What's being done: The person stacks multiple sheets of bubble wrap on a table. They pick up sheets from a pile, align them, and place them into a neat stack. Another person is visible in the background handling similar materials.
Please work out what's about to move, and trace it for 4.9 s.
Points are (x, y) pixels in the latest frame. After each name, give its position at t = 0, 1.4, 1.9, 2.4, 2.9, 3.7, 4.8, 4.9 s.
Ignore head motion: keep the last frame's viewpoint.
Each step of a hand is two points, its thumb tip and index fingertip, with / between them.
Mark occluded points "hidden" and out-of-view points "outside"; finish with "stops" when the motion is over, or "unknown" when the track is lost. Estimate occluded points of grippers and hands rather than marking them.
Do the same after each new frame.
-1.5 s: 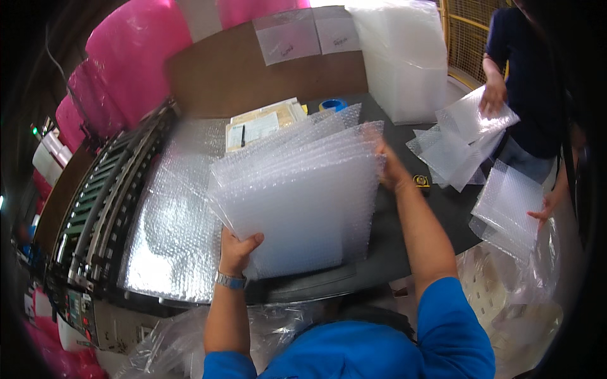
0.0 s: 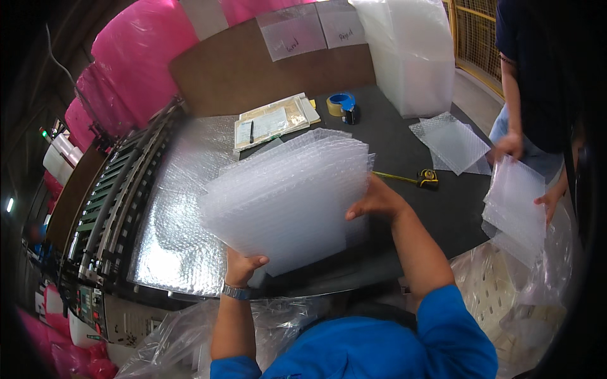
stack of bubble wrap sheets: (289, 204) (205, 187) (187, 199) (170, 218) (170, 219) (154, 209) (242, 198) (260, 198)
left hand: (263, 254)/(249, 227) (213, 239)/(171, 237) (195, 249)/(162, 247) (182, 261)/(152, 262) (182, 263)/(152, 264) (146, 255)/(159, 240) (223, 266)/(239, 240) (227, 266)/(244, 239)
right hand: (348, 218)/(341, 155) (328, 198)/(329, 179) (328, 199)/(327, 181) (329, 200)/(328, 183) (330, 201)/(328, 185) (330, 201)/(327, 185) (312, 237)/(310, 195) (327, 237)/(324, 195)

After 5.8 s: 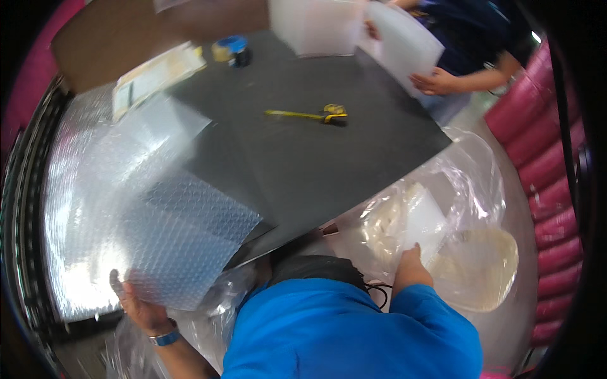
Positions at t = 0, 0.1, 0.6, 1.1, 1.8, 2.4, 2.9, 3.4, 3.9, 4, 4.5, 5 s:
stack of bubble wrap sheets: (152, 137) (152, 137) (152, 137) (152, 137) (162, 158) (184, 131) (190, 141) (179, 131) (195, 187) (191, 196) (193, 178) (188, 173)
single bubble wrap sheet: (175, 242) (123, 270) (207, 368) (189, 368) hidden hidden hidden hidden hidden hidden hidden hidden
left hand: (125, 287)/(117, 267) (109, 327)/(102, 309) outside/(210, 376) (115, 375)/outside (123, 175)/(104, 170) (150, 192)/(140, 183) (150, 199)/(140, 190) (122, 203)/(66, 198) (177, 240)/(147, 206) (175, 227)/(155, 207) (161, 243)/(131, 208) (158, 235)/(134, 213)
right hand: (414, 247)/(411, 256) (428, 239)/(431, 254) (295, 153)/(289, 139) (211, 101)/(223, 87) (174, 134)/(184, 120) (227, 145)/(227, 114) (230, 141)/(235, 102) (226, 129)/(229, 84) (211, 165)/(146, 112) (221, 187)/(144, 129) (273, 134)/(252, 118) (270, 155)/(264, 129)

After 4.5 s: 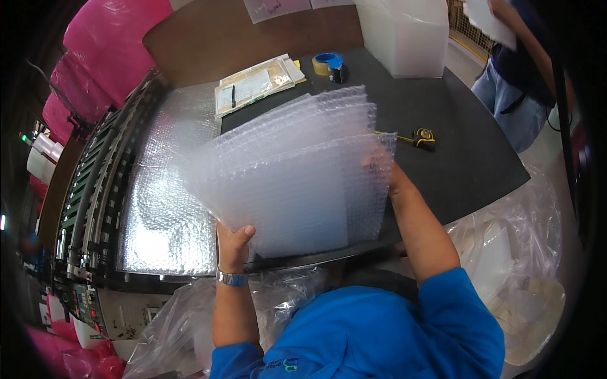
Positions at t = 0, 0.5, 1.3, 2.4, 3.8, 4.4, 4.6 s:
stack of bubble wrap sheets: (289, 180) (288, 175) (286, 193) (250, 216) (252, 214) (270, 184) (291, 166)
yellow and black tape measure: (424, 138) (424, 138) hidden (406, 163) (379, 174) (416, 140) (428, 151)
left hand: (253, 227)/(229, 195) (251, 221)/(230, 200) (246, 227)/(225, 204) (209, 235)/(227, 228) (208, 234)/(225, 228) (230, 235)/(210, 214) (256, 234)/(238, 214)
right hand: (364, 151)/(347, 134) (361, 168)/(358, 145) (286, 133)/(275, 129) (406, 168)/(398, 153) (377, 179)/(368, 172) (393, 156)/(398, 121) (381, 195)/(356, 143)

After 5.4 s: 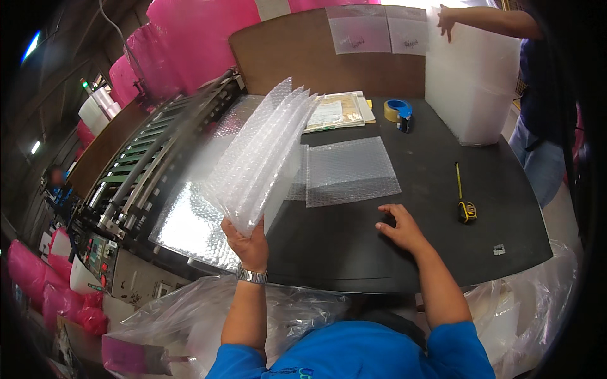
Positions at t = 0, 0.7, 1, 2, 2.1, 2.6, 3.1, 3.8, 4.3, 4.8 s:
stack of bubble wrap sheets: (261, 159) (265, 165) (311, 199) (328, 174) (332, 195) (323, 195) (357, 209) (375, 166) (396, 172) (385, 187)
single bubble wrap sheet: hidden hidden hidden (243, 106) (209, 158) (169, 347) (208, 326) hidden hidden hidden
left hand: (261, 214)/(227, 213) (260, 223)/(235, 216) (273, 248)/(268, 242) (312, 227)/(289, 212) (306, 227)/(284, 210) (309, 229)/(293, 221) (311, 255)/(309, 246) (340, 187)/(338, 173) (316, 169)/(329, 170) (336, 190)/(342, 186)
right hand: (380, 226)/(382, 209) (377, 225)/(378, 206) (392, 172)/(396, 139) (335, 19)/(333, 1) (266, 128)/(255, 102) (211, 353)/(180, 341) (408, 230)/(411, 176) (412, 202)/(415, 190) (422, 197)/(424, 187) (412, 202)/(414, 192)

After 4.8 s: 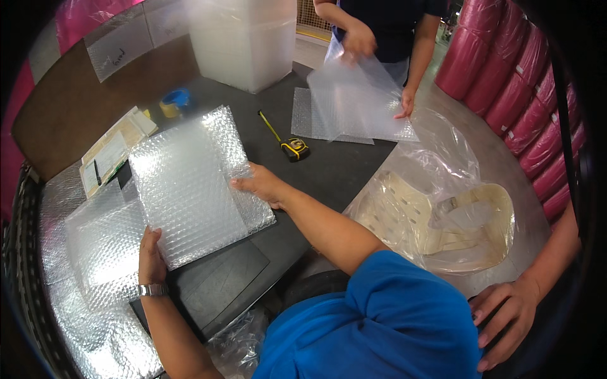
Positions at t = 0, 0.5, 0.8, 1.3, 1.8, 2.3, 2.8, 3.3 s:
stack of bubble wrap sheets: (199, 187) (199, 194) (199, 192) (199, 194) (202, 167) (373, 97) (358, 138) (343, 142)
left hand: (156, 228)/(160, 218) (160, 224)/(161, 220) (160, 224)/(159, 218) (159, 223)/(156, 216) (133, 223)/(148, 210) (139, 218)/(150, 209) (135, 221)/(145, 212) (134, 220)/(141, 209)
right hand: (231, 183)/(228, 171) (231, 185)/(228, 176) (230, 184)/(228, 175) (231, 190)/(228, 174) (244, 171)/(239, 155) (392, 136)/(381, 128) (389, 152)/(386, 148) (386, 121)/(411, 107)

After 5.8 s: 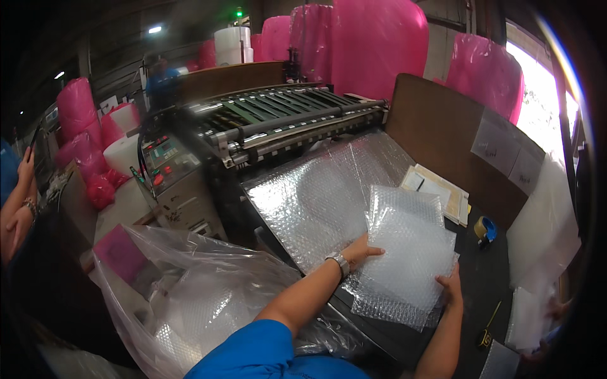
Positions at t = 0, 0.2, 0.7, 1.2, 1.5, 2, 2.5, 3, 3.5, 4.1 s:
stack of bubble wrap sheets: (406, 258) (441, 215) (442, 258) (432, 259) (424, 243) (430, 238) (442, 253) (489, 248) (454, 265) (471, 277)
left hand: (384, 250)/(378, 234) (393, 248)/(388, 210) (402, 270)/(401, 245) (396, 253)/(395, 246) (389, 239)/(390, 222) (388, 237)/(393, 220) (406, 250)/(404, 236) (405, 244)/(392, 200) (422, 281)/(430, 237) (421, 285)/(430, 242)
right hand: (438, 279)/(449, 253) (461, 272)/(478, 246) (459, 292)/(469, 268) (444, 295)/(463, 280) (434, 280)/(452, 274) (434, 282)/(460, 266) (449, 285)/(466, 272) (506, 284)/(522, 263) (464, 274)/(471, 223) (505, 285)/(491, 277)

